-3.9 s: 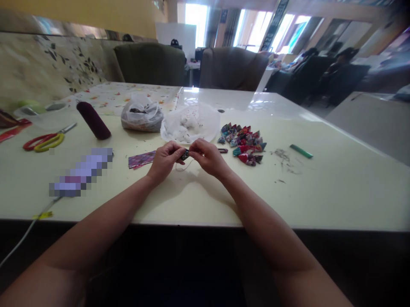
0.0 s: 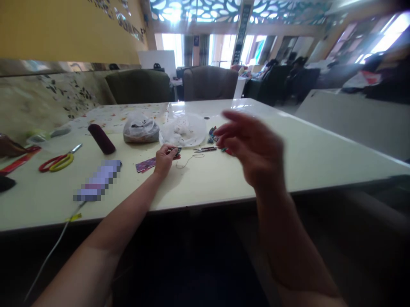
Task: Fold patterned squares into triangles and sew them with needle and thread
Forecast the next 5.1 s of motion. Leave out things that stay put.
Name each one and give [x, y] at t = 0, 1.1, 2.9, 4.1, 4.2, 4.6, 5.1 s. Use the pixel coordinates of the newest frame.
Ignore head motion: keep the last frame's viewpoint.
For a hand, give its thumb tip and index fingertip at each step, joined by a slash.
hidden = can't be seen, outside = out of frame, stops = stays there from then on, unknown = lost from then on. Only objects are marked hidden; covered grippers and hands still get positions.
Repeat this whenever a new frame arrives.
small dark patterned fabric triangle: [177, 153] [184, 178] [152, 168] [180, 152] stops
left hand: [180, 147]/[177, 147] [185, 174]/[183, 175] [154, 165]/[154, 166] [182, 148]/[181, 150] stops

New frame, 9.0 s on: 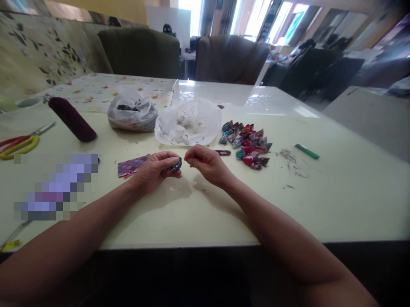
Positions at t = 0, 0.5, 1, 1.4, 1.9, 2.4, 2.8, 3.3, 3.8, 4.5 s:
small dark patterned fabric triangle: [177, 165] [183, 167] [181, 171] [179, 161] [167, 153] [165, 152] [167, 152] [181, 164] stops
sewing needle with thread: [184, 159] [183, 162] [196, 153] [208, 144] [248, 123] [252, 124] [247, 125] [185, 160] stops
left hand: [181, 160]/[179, 162] [190, 164]/[185, 166] [188, 168]/[182, 171] [184, 157]/[181, 158] [170, 148]/[168, 148] [168, 147]/[167, 146] [169, 147]/[168, 146] [185, 160]/[177, 155] [187, 162]/[182, 157] [187, 162]/[182, 158]
right hand: [188, 159]/[187, 163] [186, 161]/[185, 165] [184, 167]/[182, 180] [210, 134]/[211, 140] [251, 112]/[251, 122] [254, 115]/[256, 122] [247, 115]/[250, 123] [184, 162]/[185, 163] [189, 160]/[190, 162] [188, 162]/[190, 163]

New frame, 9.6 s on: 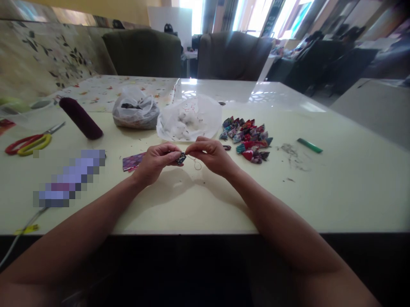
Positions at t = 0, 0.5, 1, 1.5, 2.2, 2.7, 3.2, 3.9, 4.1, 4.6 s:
small dark patterned fabric triangle: [181, 158] [182, 161] [183, 161] [172, 159] [168, 147] [176, 152] [181, 156] [181, 157] [176, 152] [171, 151]
sewing needle with thread: [185, 153] [186, 155] [184, 155] [181, 175] [176, 218] [188, 148] [186, 151] [186, 153] [182, 154] [174, 175]
left hand: [183, 154]/[181, 154] [184, 156]/[182, 157] [186, 157]/[183, 158] [182, 159]/[180, 162] [169, 143]/[167, 144] [177, 148]/[173, 150] [181, 153]/[178, 155] [182, 154]/[177, 154] [176, 149]/[173, 149] [171, 146]/[168, 148]
right hand: [188, 152]/[185, 155] [186, 154]/[185, 159] [186, 154]/[186, 157] [177, 166]/[175, 172] [173, 234]/[179, 230] [186, 147]/[191, 150] [184, 148]/[192, 153] [183, 153]/[190, 155] [183, 153]/[184, 155] [172, 177]/[189, 181]

